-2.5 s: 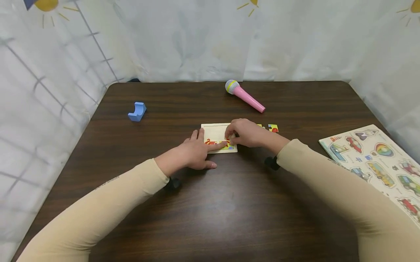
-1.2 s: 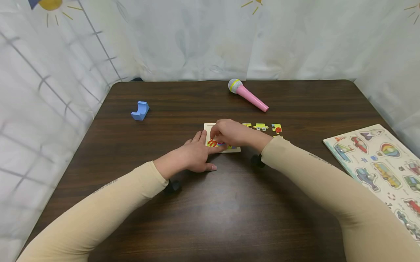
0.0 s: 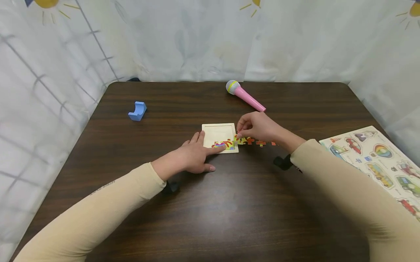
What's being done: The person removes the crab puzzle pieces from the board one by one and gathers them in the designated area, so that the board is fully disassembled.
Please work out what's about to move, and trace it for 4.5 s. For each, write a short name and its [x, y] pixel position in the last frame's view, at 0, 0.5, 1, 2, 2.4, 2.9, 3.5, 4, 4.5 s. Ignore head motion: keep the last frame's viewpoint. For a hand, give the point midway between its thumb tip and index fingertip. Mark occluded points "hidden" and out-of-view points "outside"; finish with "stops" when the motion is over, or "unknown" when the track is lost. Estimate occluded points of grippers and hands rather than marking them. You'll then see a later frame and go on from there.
yellow corner puzzle piece with red crab legs: [240, 140] [249, 153] stops
edge puzzle piece with purple and blue patch: [220, 145] [220, 145] [220, 145] [220, 145] [220, 145] [220, 145] [220, 145] [226, 136] [263, 150]
right hand: [231, 136] [244, 150] [243, 151] [240, 148] [224, 143] [221, 145] [215, 144] [223, 136] [260, 149]

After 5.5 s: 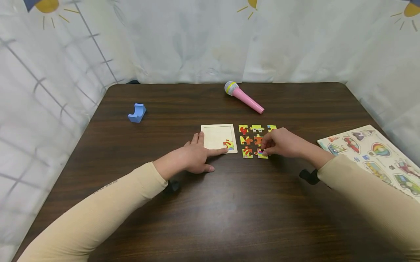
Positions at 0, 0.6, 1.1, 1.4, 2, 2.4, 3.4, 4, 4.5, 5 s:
corner puzzle piece with red stripes and blue edge: [228, 145] [228, 145] [228, 145] [228, 145] [228, 145] [228, 145] [228, 145] [233, 140] [273, 145] [278, 154]
right hand: [258, 155] [258, 155] [258, 155] [258, 155] [258, 155] [251, 140] [223, 146] [229, 139] [269, 143] [273, 151]

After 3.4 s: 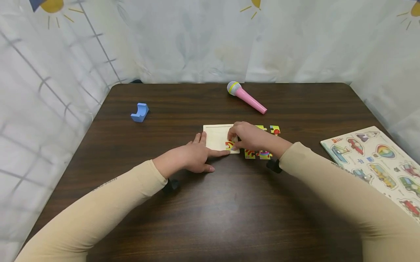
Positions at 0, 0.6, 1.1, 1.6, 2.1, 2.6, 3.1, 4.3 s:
corner puzzle piece with red stripes and blue edge: [230, 146] [235, 140] [276, 145] [281, 155] stops
right hand: [225, 147] [232, 139] [272, 144] [275, 152] stops

